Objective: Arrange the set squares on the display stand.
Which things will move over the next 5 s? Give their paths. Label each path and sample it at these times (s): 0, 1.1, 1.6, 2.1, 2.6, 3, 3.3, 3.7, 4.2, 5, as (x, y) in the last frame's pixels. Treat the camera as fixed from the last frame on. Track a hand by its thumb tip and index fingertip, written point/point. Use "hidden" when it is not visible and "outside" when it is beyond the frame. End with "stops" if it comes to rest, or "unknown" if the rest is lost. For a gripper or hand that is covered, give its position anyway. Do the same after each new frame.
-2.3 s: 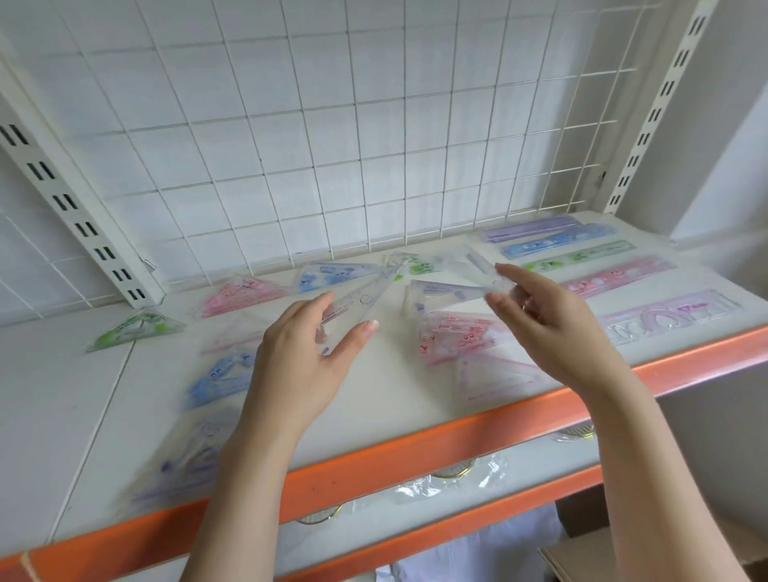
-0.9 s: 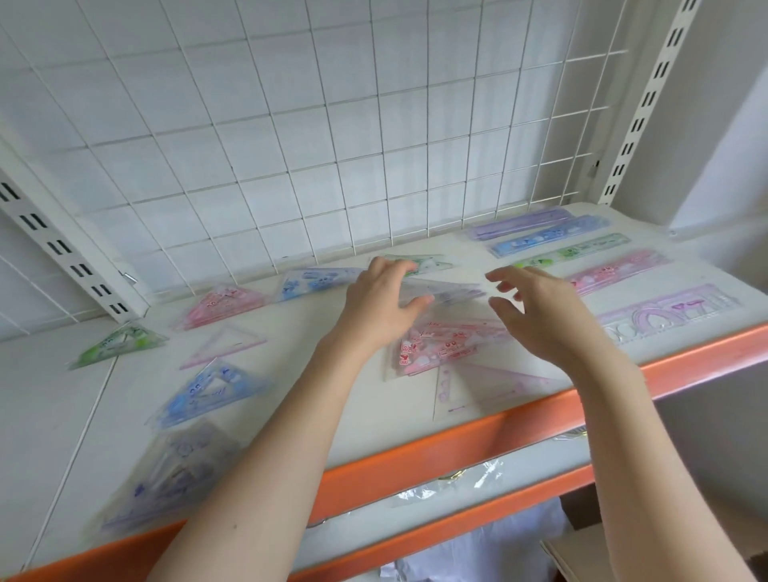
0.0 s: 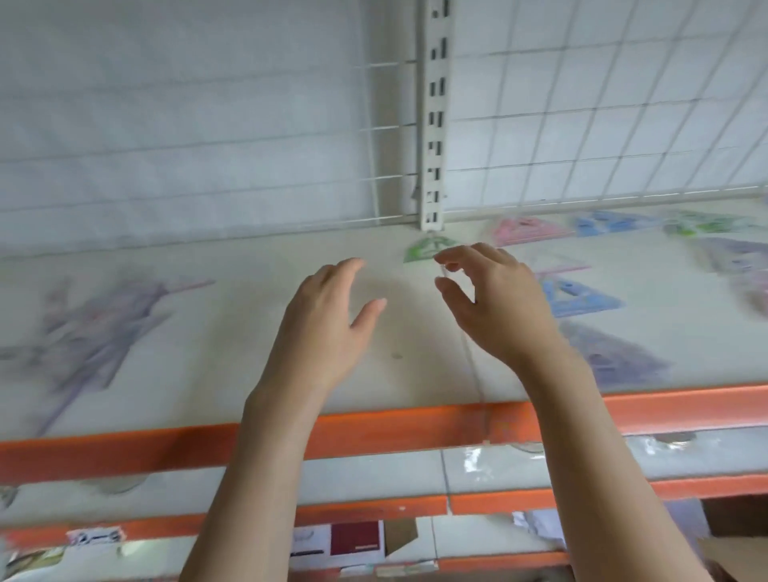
clear purple-printed set square: hidden (105, 337) outside outside (72, 294) (258, 274) (386, 281) (493, 268) (624, 271) outside
clear purple-printed set square: hidden (118, 348) (118, 348) (118, 342) (195, 303) (381, 284) (492, 293) (586, 292) outside hidden
left hand: (378, 296)/(360, 255) (104, 351)/(98, 315) outside outside (94, 312)/(65, 260) (279, 295)/(233, 234) (406, 299)/(351, 235) (534, 297)/(458, 247) (674, 297)/(579, 250) outside/(740, 199)
right hand: (442, 279)/(436, 262) (179, 325)/(177, 300) (143, 330)/(147, 299) (96, 367)/(143, 324) (178, 286)/(177, 287) (353, 311)/(377, 238) (502, 331)/(514, 249) (584, 322)/(590, 258) (762, 268)/outside outside

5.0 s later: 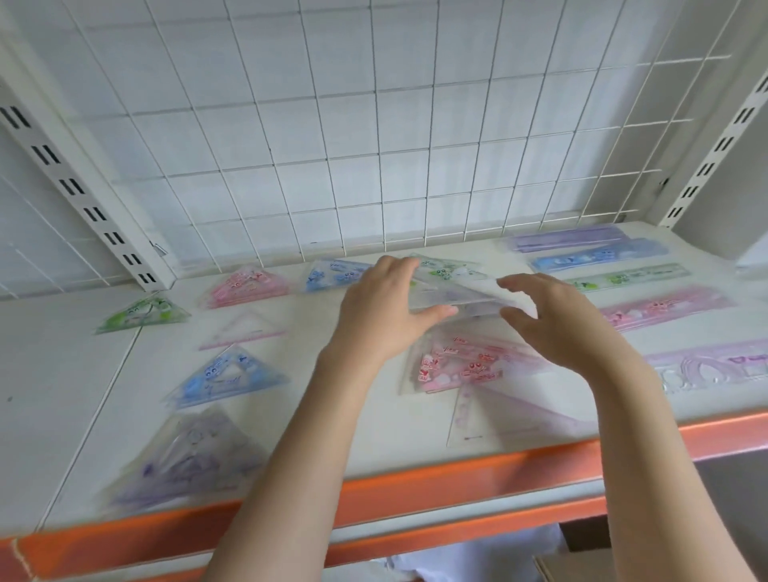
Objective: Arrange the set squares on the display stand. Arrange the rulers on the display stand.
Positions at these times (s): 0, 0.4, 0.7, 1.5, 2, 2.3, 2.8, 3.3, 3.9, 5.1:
clear purple-printed set square: (442, 296) (462, 308) hidden hidden hidden hidden hidden hidden hidden hidden
left hand: (455, 305)/(419, 257) (464, 311)/(426, 244) (384, 302)/(360, 270) outside outside outside outside outside outside outside
right hand: (506, 303)/(497, 273) (508, 304)/(490, 277) (445, 308)/(423, 284) outside outside outside outside outside outside outside/(1, 528)

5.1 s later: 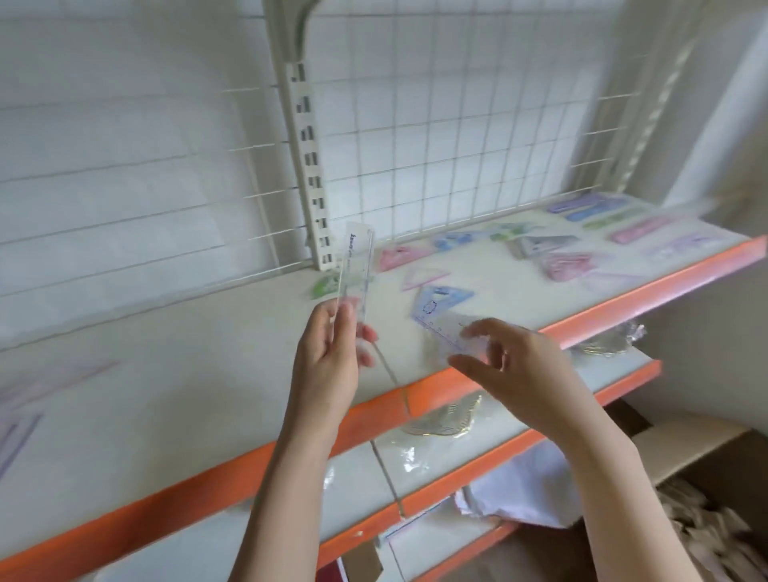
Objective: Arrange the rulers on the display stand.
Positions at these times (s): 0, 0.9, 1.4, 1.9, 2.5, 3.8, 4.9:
clear purple-printed ruler: (354, 282) (474, 255) (524, 232) (557, 194) (565, 167) (584, 198) (611, 186)
clear purple-printed ruler: (462, 336) (555, 269) (588, 233) (594, 195) (590, 164) (668, 186) (644, 180)
left hand: (349, 301)/(365, 309) (450, 240)/(431, 221) (500, 230)/(487, 203) (547, 211)/(526, 198) (543, 182)/(541, 184) (575, 199)/(558, 196) (603, 181)/(588, 173)
right hand: (450, 357)/(456, 337) (550, 283)/(554, 263) (587, 243)/(585, 224) (596, 202)/(578, 189) (587, 178)/(593, 172) (658, 189)/(647, 183) (645, 178)/(648, 167)

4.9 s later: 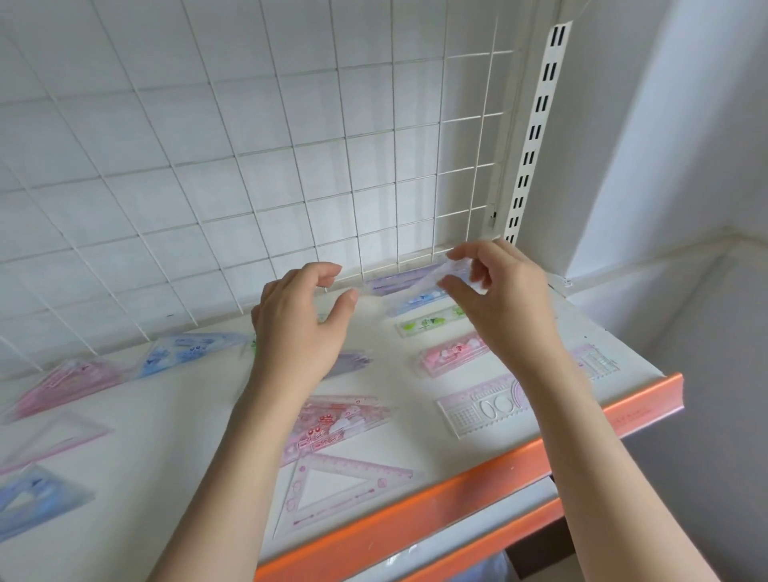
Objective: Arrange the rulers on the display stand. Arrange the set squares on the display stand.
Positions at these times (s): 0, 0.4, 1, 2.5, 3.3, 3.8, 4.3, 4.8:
clear purple-printed ruler: (434, 283) (412, 261) (402, 262) hidden hidden hidden hidden hidden
left hand: (353, 286)/(339, 267) (316, 299)/(317, 292) (307, 309)/(306, 299) outside outside outside outside unknown
right hand: (442, 276)/(448, 256) (438, 276)/(438, 269) (415, 262)/(410, 241) outside outside outside outside outside

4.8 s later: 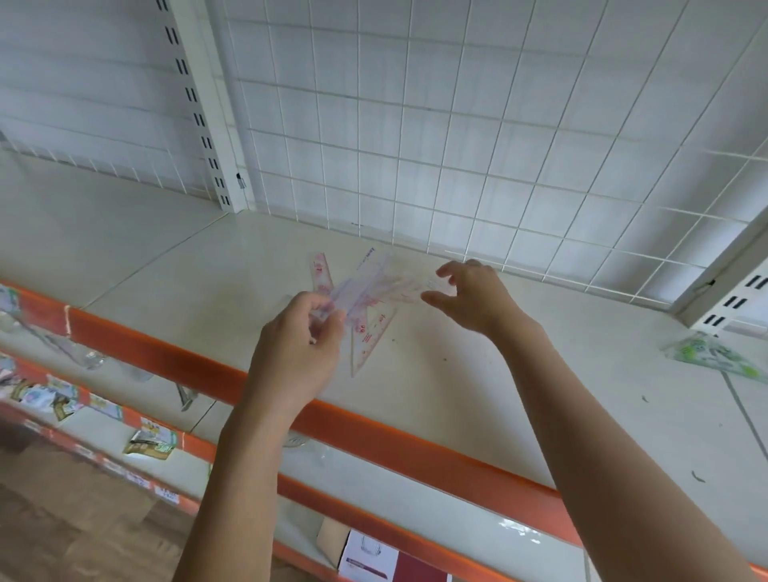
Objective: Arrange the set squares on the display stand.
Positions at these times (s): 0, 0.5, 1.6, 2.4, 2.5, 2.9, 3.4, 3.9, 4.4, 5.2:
clear purple-printed ruler: (350, 293) (339, 269) (492, 321) outside outside outside outside outside outside outside
small pink patterned set square: (410, 289) (432, 294) (582, 371) outside outside outside outside outside outside outside
left hand: (339, 305)/(335, 299) (324, 283)/(322, 281) (481, 325)/(502, 334) outside outside outside outside outside outside outside
right hand: (423, 293)/(436, 271) (403, 299)/(436, 276) (573, 379)/(590, 370) outside outside outside outside outside outside outside

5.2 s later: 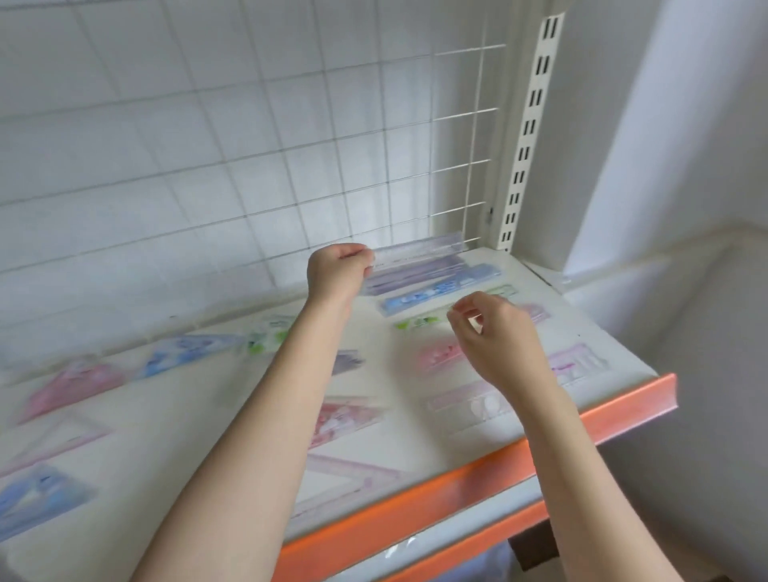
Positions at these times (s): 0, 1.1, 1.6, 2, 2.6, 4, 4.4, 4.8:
clear purple-printed ruler: (410, 253) (405, 272) hidden hidden hidden hidden hidden hidden
left hand: (370, 256)/(373, 253) (306, 285)/(300, 276) outside outside outside outside outside outside
right hand: (454, 310)/(453, 309) (360, 320)/(361, 318) outside/(1, 490) outside outside outside outside outside

